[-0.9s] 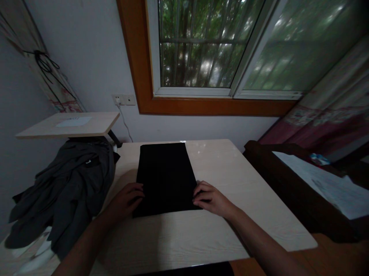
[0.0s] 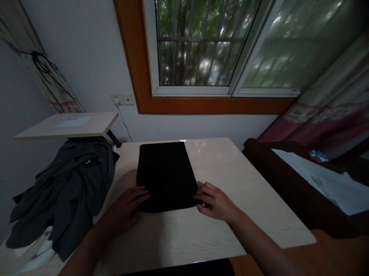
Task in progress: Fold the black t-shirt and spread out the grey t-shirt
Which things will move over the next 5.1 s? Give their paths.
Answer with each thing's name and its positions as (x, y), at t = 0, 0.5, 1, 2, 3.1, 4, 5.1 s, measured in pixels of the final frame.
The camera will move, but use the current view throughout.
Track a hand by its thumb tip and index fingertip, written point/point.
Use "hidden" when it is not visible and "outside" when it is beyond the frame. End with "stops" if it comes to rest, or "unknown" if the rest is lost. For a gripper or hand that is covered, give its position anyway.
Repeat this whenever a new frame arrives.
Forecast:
black t-shirt: (167, 176) (167, 177) (166, 177) (167, 174) (167, 175) (167, 175) (166, 184)
left hand: (133, 210)/(151, 197) (139, 208)/(146, 191) (127, 205)/(148, 195) (136, 201)/(145, 193) (137, 201)/(145, 194) (136, 201)/(145, 194) (131, 209)/(141, 202)
right hand: (199, 205)/(192, 198) (200, 202)/(193, 194) (203, 199)/(192, 190) (201, 196)/(196, 189) (201, 196)/(196, 191) (201, 197)/(196, 190) (205, 202)/(201, 197)

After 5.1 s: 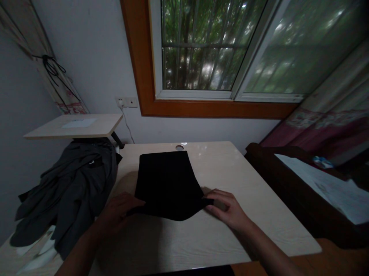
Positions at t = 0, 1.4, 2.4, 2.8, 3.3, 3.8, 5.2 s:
black t-shirt: (168, 186) (165, 177) (166, 183) (166, 186) (166, 183) stops
left hand: (133, 211)/(144, 204) (145, 168)/(144, 170) (143, 173)/(144, 169) (141, 171)/(141, 170) (144, 167)/(141, 169) (145, 164)/(142, 166) (166, 179)/(168, 169)
right hand: (207, 206)/(203, 201) (190, 165)/(190, 158) (190, 173)/(188, 170) (193, 173)/(192, 169) (191, 167)/(191, 162) (189, 163)/(191, 160) (173, 179)/(168, 171)

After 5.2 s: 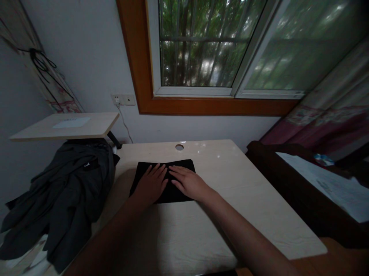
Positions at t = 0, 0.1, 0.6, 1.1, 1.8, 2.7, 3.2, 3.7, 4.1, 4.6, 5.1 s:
left hand: (167, 180)/(169, 170) (164, 178)/(165, 167) (151, 169)/(150, 164) (143, 168)/(144, 163) (142, 168)/(143, 165) (141, 169)/(144, 166) (140, 169)/(143, 165) (142, 167)/(140, 167) stops
right hand: (173, 181)/(168, 172) (173, 181)/(169, 170) (181, 173)/(178, 161) (186, 167)/(183, 159) (188, 166)/(185, 163) (189, 167)/(185, 166) (188, 165)/(185, 162) (188, 165)/(187, 164) (189, 162)/(188, 160) (189, 161)/(191, 157) (189, 161)/(190, 155)

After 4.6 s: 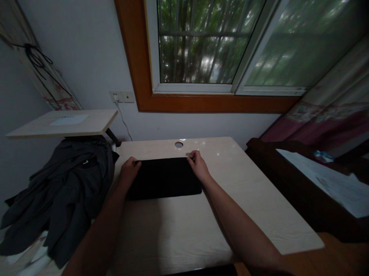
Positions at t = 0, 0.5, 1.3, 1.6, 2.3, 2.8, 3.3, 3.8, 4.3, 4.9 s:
black t-shirt: (165, 178) (165, 178) (165, 179) (165, 179) (165, 179) (165, 179) (166, 178) (170, 169) (168, 179) (169, 179)
left hand: (140, 162)/(137, 164) (140, 162)/(138, 164) (133, 162)/(138, 159) (146, 168)/(151, 163) (145, 166)/(149, 162) (149, 173)/(154, 170) (167, 206)/(177, 185) (150, 174)/(159, 166) (143, 165)/(147, 159) (152, 170)/(157, 164)
right hand: (189, 158)/(190, 155) (188, 158)/(189, 152) (195, 155)/(195, 155) (196, 156)/(191, 157) (186, 157)/(184, 154) (184, 162)/(183, 159) (185, 162)/(185, 159) (192, 165)/(194, 163) (187, 195)/(187, 192) (179, 162)/(182, 157)

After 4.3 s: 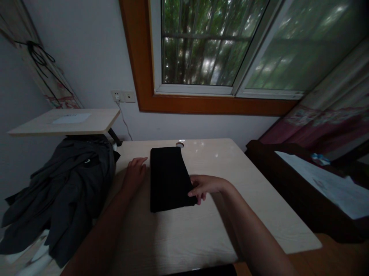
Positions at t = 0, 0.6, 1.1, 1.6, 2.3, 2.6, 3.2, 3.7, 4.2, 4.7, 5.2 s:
left hand: (144, 165)/(148, 159) (153, 170)/(158, 164) (153, 170)/(158, 164) (153, 170)/(158, 165) stops
right hand: (189, 195)/(189, 192) (181, 162)/(184, 158) (181, 165)/(183, 157) unknown

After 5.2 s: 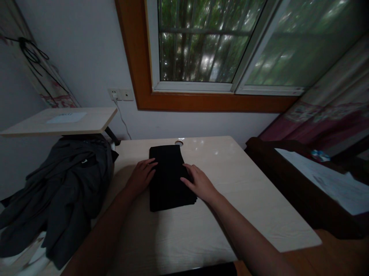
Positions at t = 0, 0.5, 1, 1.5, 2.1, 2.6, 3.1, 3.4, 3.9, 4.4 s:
black t-shirt: (170, 178) (170, 178) (170, 178) (170, 178) (171, 179) (172, 180) (187, 178) (209, 174) (223, 172) (224, 171)
right hand: (183, 178)/(183, 165) (191, 197)/(184, 169) (194, 171)/(192, 162) (186, 173)/(188, 160) (186, 175)/(190, 161) (185, 173)/(188, 163) (198, 168)/(202, 162) (217, 164)/(222, 161) (231, 162)/(234, 156) (180, 168)/(182, 156)

